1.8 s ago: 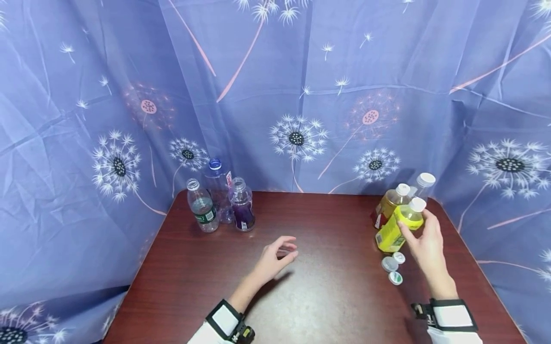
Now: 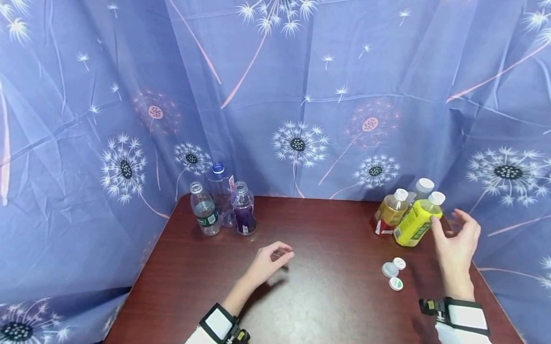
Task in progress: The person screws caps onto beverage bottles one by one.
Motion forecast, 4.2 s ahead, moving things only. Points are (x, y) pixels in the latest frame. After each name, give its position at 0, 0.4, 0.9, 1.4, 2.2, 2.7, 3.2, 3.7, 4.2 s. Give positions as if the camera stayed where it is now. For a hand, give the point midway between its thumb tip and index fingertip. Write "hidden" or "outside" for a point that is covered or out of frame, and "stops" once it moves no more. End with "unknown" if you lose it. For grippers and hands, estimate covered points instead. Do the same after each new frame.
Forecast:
purple-label bottle: (244, 210) (244, 210) (244, 210) (244, 210) (244, 208) (250, 211) (267, 221) (281, 228) (296, 238)
left hand: (295, 253) (293, 253) (296, 254) (287, 243) (246, 197) (252, 203) (268, 213) (284, 221) (299, 231)
right hand: (446, 214) (392, 226) (348, 250) (347, 251) (355, 251) (355, 252) (350, 256) (350, 258) (351, 260)

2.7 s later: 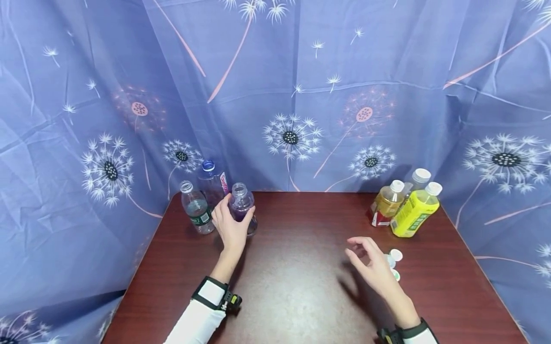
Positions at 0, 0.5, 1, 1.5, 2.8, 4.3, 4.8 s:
purple-label bottle: (244, 208) (260, 218) (275, 225) (291, 235) (296, 243) stops
translucent bottle cap: (390, 261) (390, 261) (390, 261) (390, 261) (384, 261) (318, 216) (298, 220)
left hand: (245, 201) (262, 211) (278, 218) (294, 227) (300, 236) stops
right hand: (351, 247) (346, 251) (346, 254) (347, 256) (386, 262) (319, 215) (299, 219)

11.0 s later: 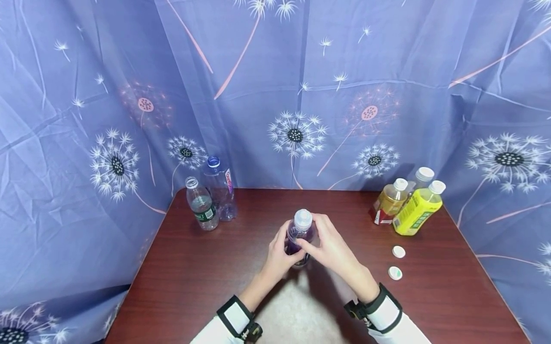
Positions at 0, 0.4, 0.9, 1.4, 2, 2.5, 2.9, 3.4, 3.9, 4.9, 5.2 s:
purple-label bottle: (300, 240) (300, 240) (317, 235) (372, 226) (395, 219) (400, 214) stops
translucent bottle cap: (303, 218) (303, 218) (323, 214) (385, 205) (411, 198) (417, 193) stops
left hand: (303, 235) (302, 236) (299, 234) (292, 232) (290, 234) (290, 234) (288, 234) (294, 235) (273, 226) (200, 193) (203, 196)
right hand: (304, 229) (305, 230) (325, 225) (382, 218) (412, 211) (416, 207) (415, 205) (332, 235) (325, 239) (338, 239) (337, 240)

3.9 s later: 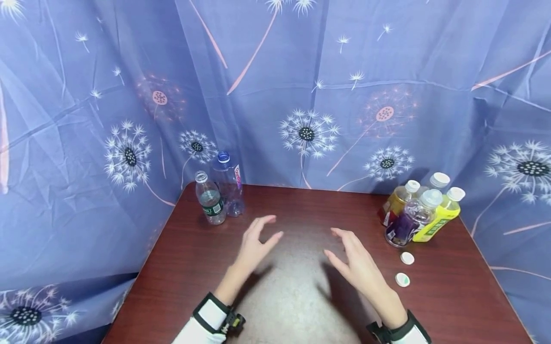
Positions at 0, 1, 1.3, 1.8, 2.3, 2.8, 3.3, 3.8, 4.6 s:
clear water bottle with green label: (210, 199) (210, 199) (212, 203) (236, 221) (281, 238) (304, 243) stops
white cap with green logo: (403, 280) (403, 280) (403, 280) (403, 280) (403, 280) (403, 280) (402, 278) (400, 277) (376, 260)
left hand: (280, 224) (210, 188) (212, 192) (238, 211) (288, 226) (313, 232) stops
right hand: (333, 241) (346, 241) (345, 243) (343, 246) (344, 247) (347, 249) (368, 256) (399, 275) (376, 260)

